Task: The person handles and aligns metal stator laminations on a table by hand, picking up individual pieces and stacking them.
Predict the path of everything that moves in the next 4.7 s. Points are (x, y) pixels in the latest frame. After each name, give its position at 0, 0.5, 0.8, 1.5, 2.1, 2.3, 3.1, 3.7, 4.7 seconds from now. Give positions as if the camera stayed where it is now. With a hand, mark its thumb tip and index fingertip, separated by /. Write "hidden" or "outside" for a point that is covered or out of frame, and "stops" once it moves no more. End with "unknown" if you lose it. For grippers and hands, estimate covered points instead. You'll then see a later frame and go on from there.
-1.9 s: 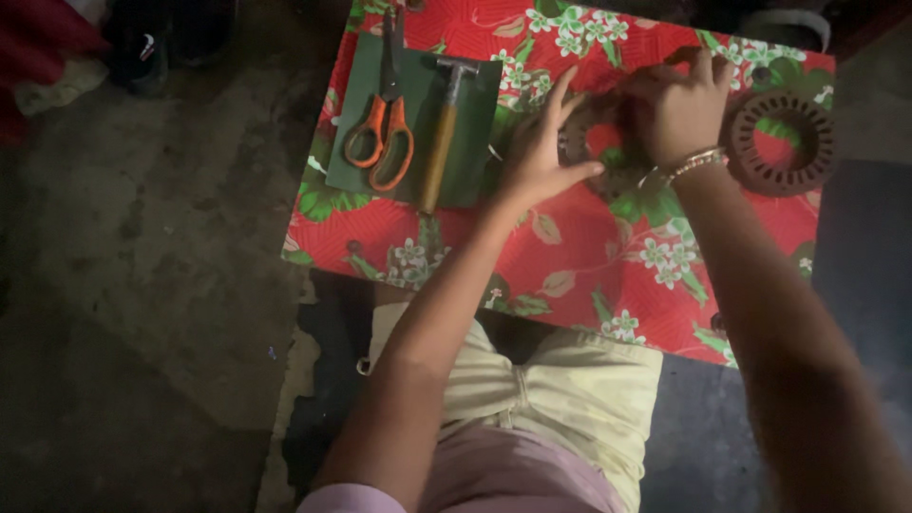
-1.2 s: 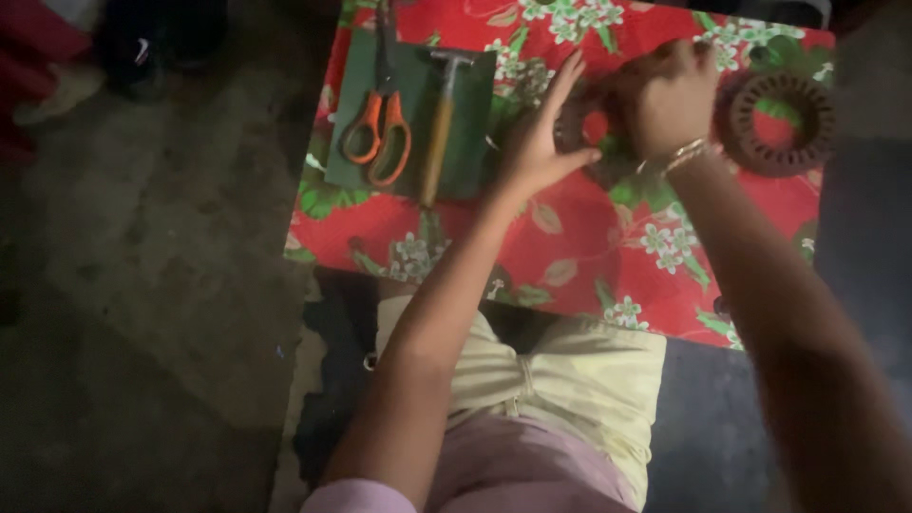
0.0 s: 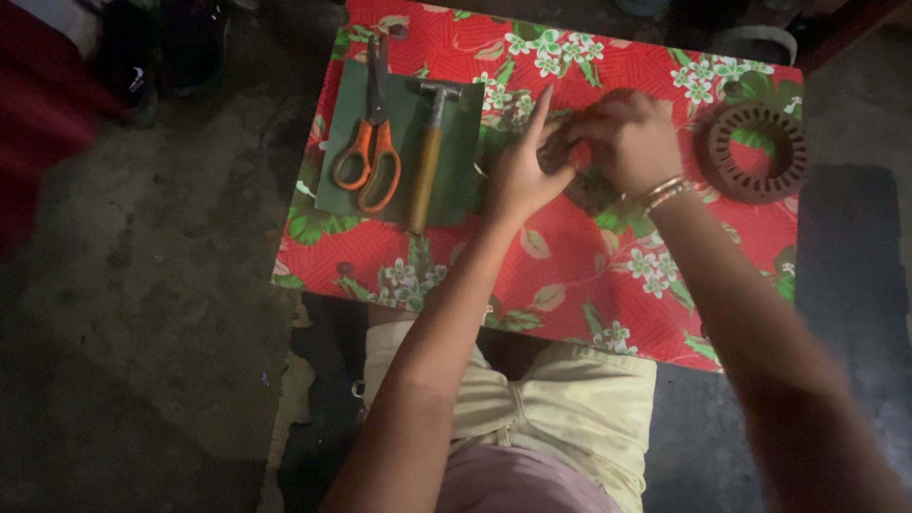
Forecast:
left hand: (575, 162)/(540, 81) (578, 162)/(556, 86) (574, 163)/(553, 87) (575, 158)/(549, 86) (582, 137)/(535, 67) (587, 132)/(544, 67) (589, 124)/(541, 62) (587, 128)/(538, 63) (581, 127)/(546, 67)
right hand: (588, 146)/(573, 135) (588, 140)/(577, 134) (585, 140)/(580, 130) (583, 141)/(571, 123) (586, 114)/(575, 101) (582, 119)/(571, 108) (582, 116)/(570, 101) (585, 117)/(575, 102) (594, 123)/(592, 111)

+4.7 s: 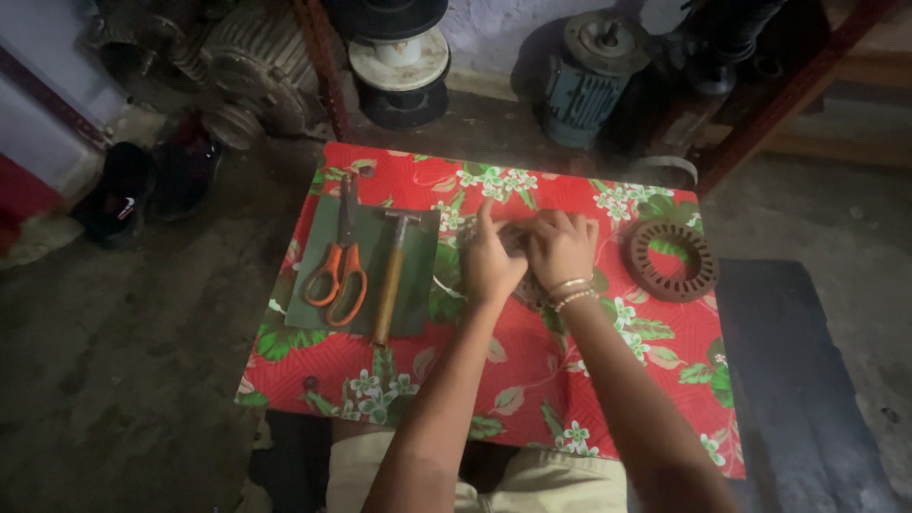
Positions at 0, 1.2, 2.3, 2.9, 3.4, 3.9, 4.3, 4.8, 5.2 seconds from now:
square rusty stator lamination stack: (522, 258) (518, 239) (522, 229) (526, 228) stops
left hand: (521, 241)/(488, 197) (515, 214)/(486, 179) (515, 209)/(501, 178) (519, 214)/(507, 181) (520, 207)/(505, 182) (519, 210)/(507, 180) (519, 210)/(508, 178) (519, 207)/(500, 173) (518, 207)/(499, 172)
right hand: (531, 237)/(529, 228) (522, 227)/(512, 208) (527, 218)/(520, 199) (533, 215)/(535, 196) (525, 209)/(534, 191) (537, 215)/(534, 196) (537, 216)/(531, 192) (535, 215)/(522, 196) (538, 215)/(523, 195)

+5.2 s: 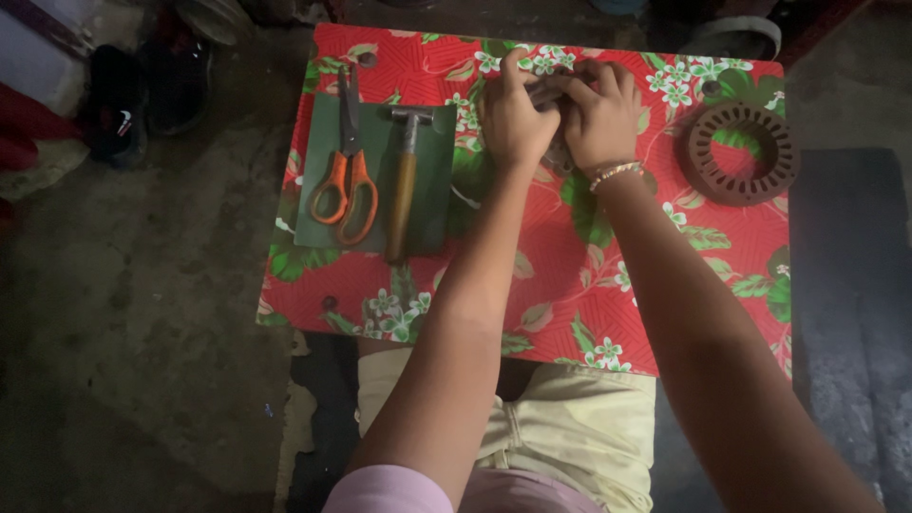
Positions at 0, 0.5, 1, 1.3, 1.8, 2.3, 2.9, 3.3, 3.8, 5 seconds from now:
left hand: (547, 97)/(524, 52) (546, 100)/(532, 60) (547, 98)/(526, 52) (544, 96)/(523, 51) (545, 98)/(524, 52) (547, 102)/(525, 53) (557, 103)/(527, 48) (559, 113)/(533, 48) (554, 115)/(538, 53) (551, 114)/(537, 60)

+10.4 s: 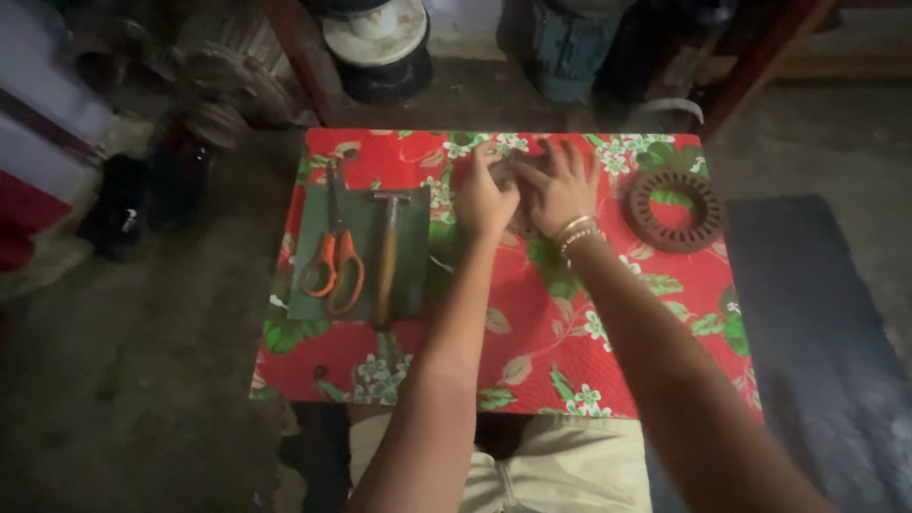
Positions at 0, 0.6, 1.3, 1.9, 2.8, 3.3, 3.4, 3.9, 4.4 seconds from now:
square rusty stator lamination stack: (522, 192) (523, 192) (522, 191) (527, 227) stops
small thin brown strip: hidden (557, 171) (554, 162) (582, 152) (533, 201) hidden hidden hidden (504, 236)
left hand: (511, 178)/(491, 145) (511, 182)/(496, 143) (508, 176)/(492, 140) (485, 170)/(488, 160) (475, 152)/(492, 158) stops
right hand: (528, 191)/(518, 162) (538, 191)/(539, 164) (568, 178)/(569, 165) (589, 170)/(597, 166) (532, 205)/(520, 196) (522, 231)/(515, 222) (525, 220)/(520, 212) (536, 211)/(527, 210) (516, 244)/(507, 246)

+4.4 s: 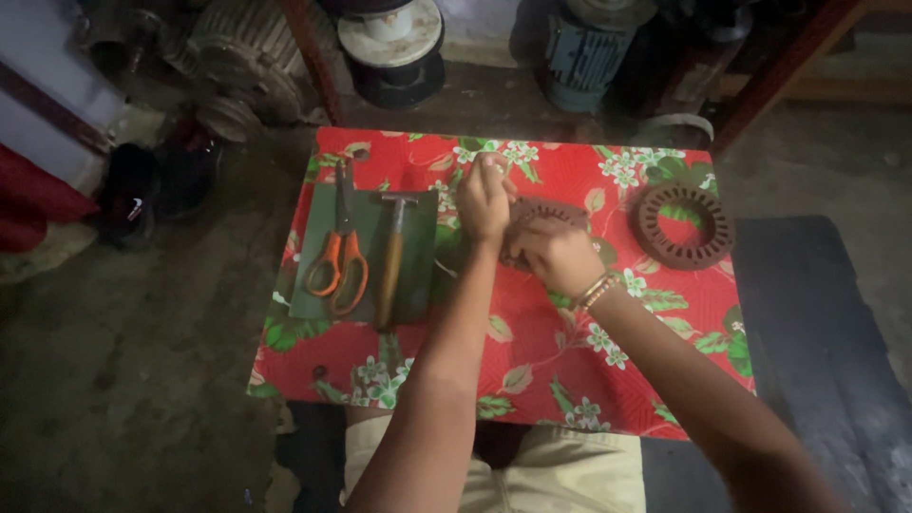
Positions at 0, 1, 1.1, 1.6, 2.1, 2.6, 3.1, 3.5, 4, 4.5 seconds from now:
small thin brown strip: (516, 245) (521, 243) (521, 240) (523, 239) (539, 213) (554, 206) (551, 204) (535, 235) (540, 214) (557, 232)
left hand: (488, 160)/(505, 166) (497, 158)/(494, 153) (498, 157)/(492, 152) (496, 158)/(494, 153) (496, 158)/(498, 155) (500, 158)/(501, 158) (499, 157)/(507, 163) (499, 159)/(512, 160) (499, 158)/(507, 154) (492, 159)/(505, 168)
right hand: (527, 253)/(518, 255) (529, 248)/(518, 216) (525, 251)/(515, 226) (520, 240)/(512, 225) (548, 214)/(533, 206) (547, 208)/(546, 195) (545, 204)/(545, 190) (534, 242)/(525, 223) (531, 212)/(542, 208) (558, 223)/(559, 210)

